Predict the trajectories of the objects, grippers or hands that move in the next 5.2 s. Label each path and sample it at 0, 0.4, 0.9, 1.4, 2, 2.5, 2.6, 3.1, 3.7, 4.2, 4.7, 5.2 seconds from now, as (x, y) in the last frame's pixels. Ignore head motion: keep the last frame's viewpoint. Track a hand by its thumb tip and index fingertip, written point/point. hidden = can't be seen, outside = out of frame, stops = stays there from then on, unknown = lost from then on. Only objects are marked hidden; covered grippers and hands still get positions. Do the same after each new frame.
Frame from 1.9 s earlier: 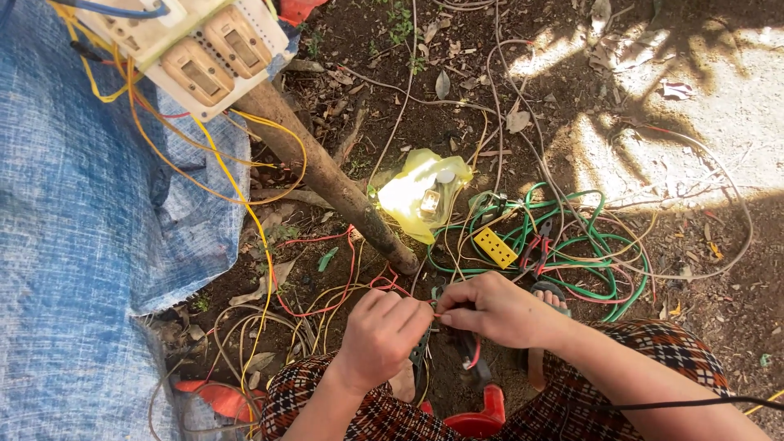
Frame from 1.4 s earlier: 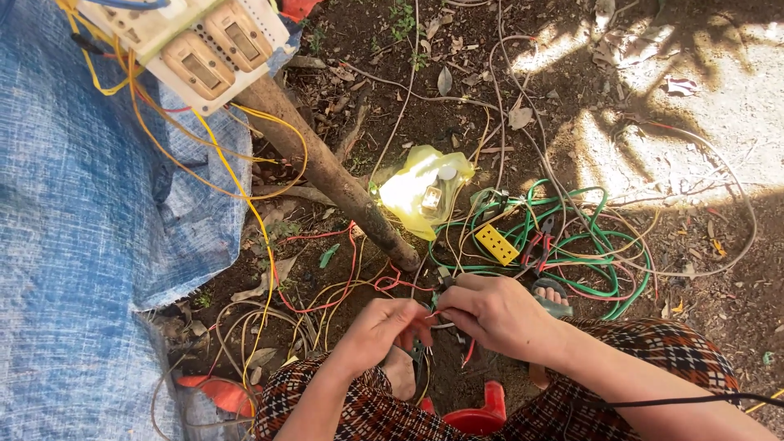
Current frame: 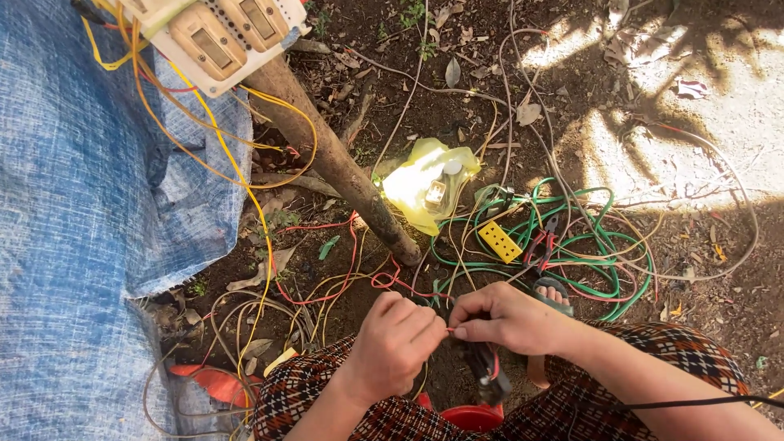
black electrical socket with short red wires: (486, 370) (472, 349) (492, 370) (467, 323) (465, 300) (467, 301) (466, 301) (456, 297) stops
left hand: (440, 337)/(443, 324) (438, 321)/(436, 328) (445, 335)/(447, 315) (443, 298)/(457, 268) (453, 290)/(456, 255) (457, 305)/(458, 252) (459, 305)/(458, 254) (445, 290)/(446, 252) stops
right hand: (464, 335)/(462, 342) (460, 323)/(454, 317) (469, 332)/(468, 341) (465, 307)/(455, 305) (479, 312)/(473, 302) (481, 312)/(475, 302) (479, 312)/(473, 303) (478, 310)/(474, 303) (478, 312)/(474, 304) (480, 305)/(479, 301) stops

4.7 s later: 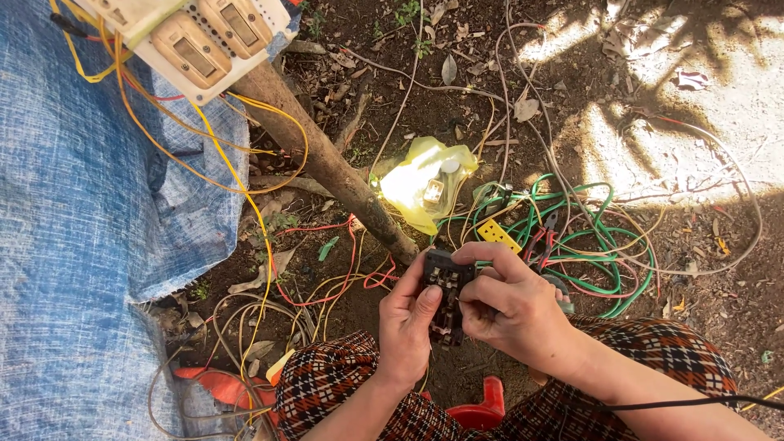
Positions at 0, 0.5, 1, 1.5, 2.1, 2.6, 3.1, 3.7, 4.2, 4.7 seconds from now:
black electrical socket with short red wires: (446, 296) (444, 297) (445, 295) (434, 290) (442, 298) (443, 296) (444, 302) (453, 308) (460, 310) (463, 311)
black-handled screwdriver: hidden hidden (510, 331) (511, 339) (511, 346) (507, 346) (500, 352) (508, 319) stops
left hand: (439, 291)/(434, 252) (439, 292)/(435, 251) (451, 320)/(439, 250) (442, 306)/(424, 244) (443, 317)/(440, 250) (449, 325)/(434, 244) (448, 326)/(431, 255) (451, 337)/(440, 274) (454, 336)/(450, 277) (456, 340)/(452, 284)
right hand: (471, 303)/(468, 303) (466, 305)/(465, 299) (463, 306)/(473, 267) (466, 294)/(463, 294) (462, 308)/(463, 314) (468, 306)/(476, 313) (470, 321)/(475, 323) (474, 331)/(483, 331) (476, 347)/(494, 338) (471, 342)/(500, 336)

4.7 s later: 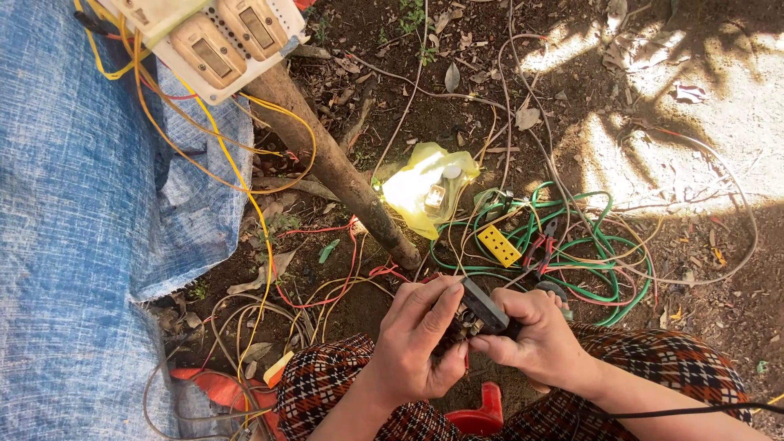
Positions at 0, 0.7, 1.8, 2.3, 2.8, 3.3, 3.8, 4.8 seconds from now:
black electrical socket with short red wires: (470, 315) (468, 312) (468, 315) (466, 311) (470, 311) (468, 311) (463, 307) (457, 301)
left hand: (463, 343)/(461, 288) (460, 334)/(456, 281) (463, 340)/(460, 284) (461, 338)/(462, 280) (464, 338)/(464, 280) (461, 334)/(460, 281) (455, 333)/(464, 279) (453, 326)/(459, 267)
right hand: (477, 346)/(505, 341) (473, 340)/(496, 336) (474, 343)/(479, 337) (473, 340)/(475, 335) (480, 338)/(483, 339) (471, 336)/(476, 337) (471, 335)/(479, 337) (470, 331)/(473, 331)

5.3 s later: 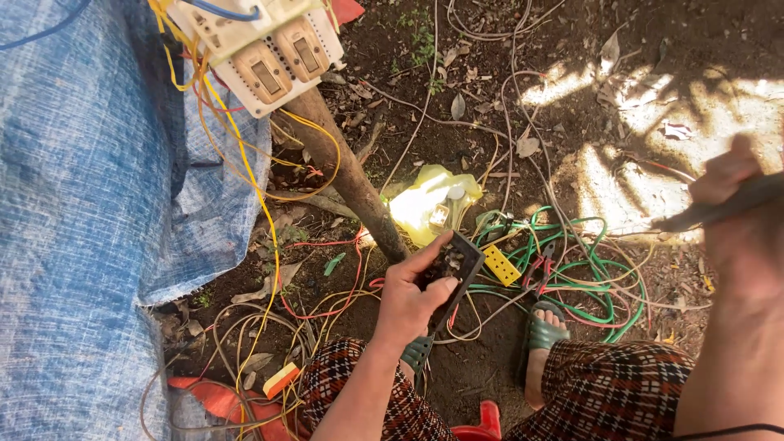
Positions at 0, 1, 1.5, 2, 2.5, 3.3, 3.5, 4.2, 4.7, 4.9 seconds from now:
black electrical socket with short red wires: (450, 277) (475, 239) (469, 238) (469, 238) (458, 238) stops
black-handled screwdriver: (723, 206) (540, 227) (528, 241) (528, 240) (501, 248) (502, 252) (494, 252) (489, 252) (501, 252) (492, 255)
left hand: (451, 289)/(452, 232) (474, 260)/(473, 212) (471, 259)/(470, 210) (471, 257)/(468, 210) (471, 256)/(463, 211) (465, 257)/(457, 211) (471, 253)/(457, 211) (463, 257)/(454, 212) (457, 259)/(455, 212) (465, 257)/(454, 213)
right hand: outside/(771, 149) (526, 231)/(530, 208) (504, 246)/(505, 239) (505, 243)/(505, 237) (483, 265)/(490, 225) (483, 285)/(492, 243) (487, 279)/(498, 246) (484, 277)/(494, 247) (487, 281)/(488, 242) (483, 281)/(493, 251)

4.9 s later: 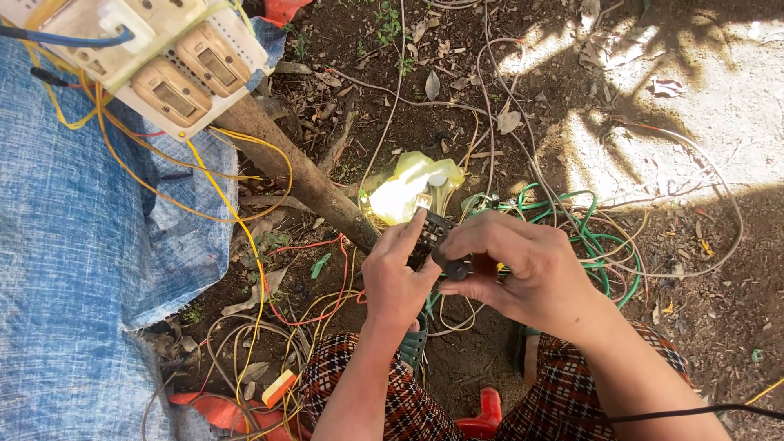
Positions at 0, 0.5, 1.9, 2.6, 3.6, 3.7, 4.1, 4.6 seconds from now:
black electrical socket with short red wires: (429, 236) (423, 238) (427, 237) (424, 238) (420, 237) (419, 236) (420, 234) (415, 246)
black-handled screwdriver: (451, 265) (451, 262) (457, 263) (450, 257) (444, 257) (445, 257) (434, 269) (534, 204)
left hand: (440, 255)/(424, 210) (433, 259)/(423, 209) (433, 259)/(422, 211) (428, 260)/(419, 210) (427, 254)/(415, 209) (427, 254)/(414, 209) (424, 255)/(414, 210) (424, 259)/(405, 213)
right hand: (444, 292)/(451, 260) (453, 289)/(445, 262) (450, 288)/(456, 264) (449, 281)/(449, 253) (436, 270)/(453, 246) (436, 270)/(452, 247) (424, 273)/(441, 259) (498, 202)/(502, 180)

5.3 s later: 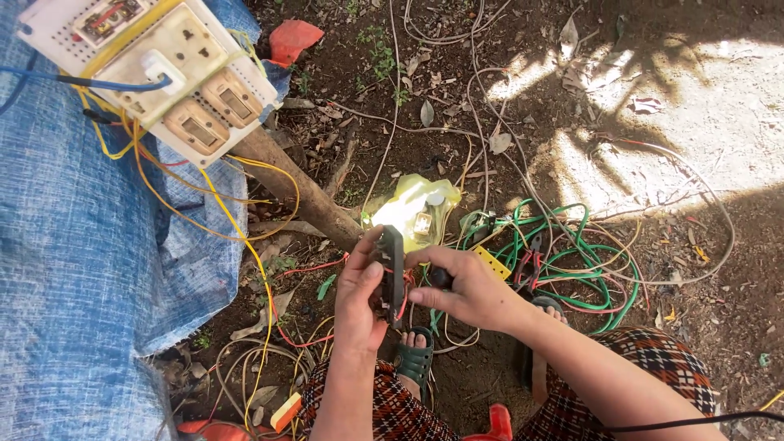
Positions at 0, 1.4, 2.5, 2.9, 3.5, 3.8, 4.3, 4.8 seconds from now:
black electrical socket with short red wires: (392, 274) (408, 267) (420, 262) (416, 268) (422, 300) (419, 281) (416, 279) (422, 276)
black-handled screwdriver: (440, 278) (439, 292) (447, 286) (460, 289) (459, 282) (470, 265) (457, 291) (481, 265)
left hand: (377, 264)/(376, 230) (385, 286)/(387, 288) (402, 273)/(409, 265) (391, 271)/(406, 272) (429, 292)/(422, 290) (428, 287)/(423, 287) (427, 289)/(422, 289) (425, 271)/(421, 277)
right hand: (411, 295)/(407, 272) (412, 305)/(424, 302) (418, 294)/(424, 294) (431, 277)/(421, 268) (437, 285)/(442, 285) (440, 277)/(436, 280) (438, 289)/(440, 287) (447, 259)/(451, 280)

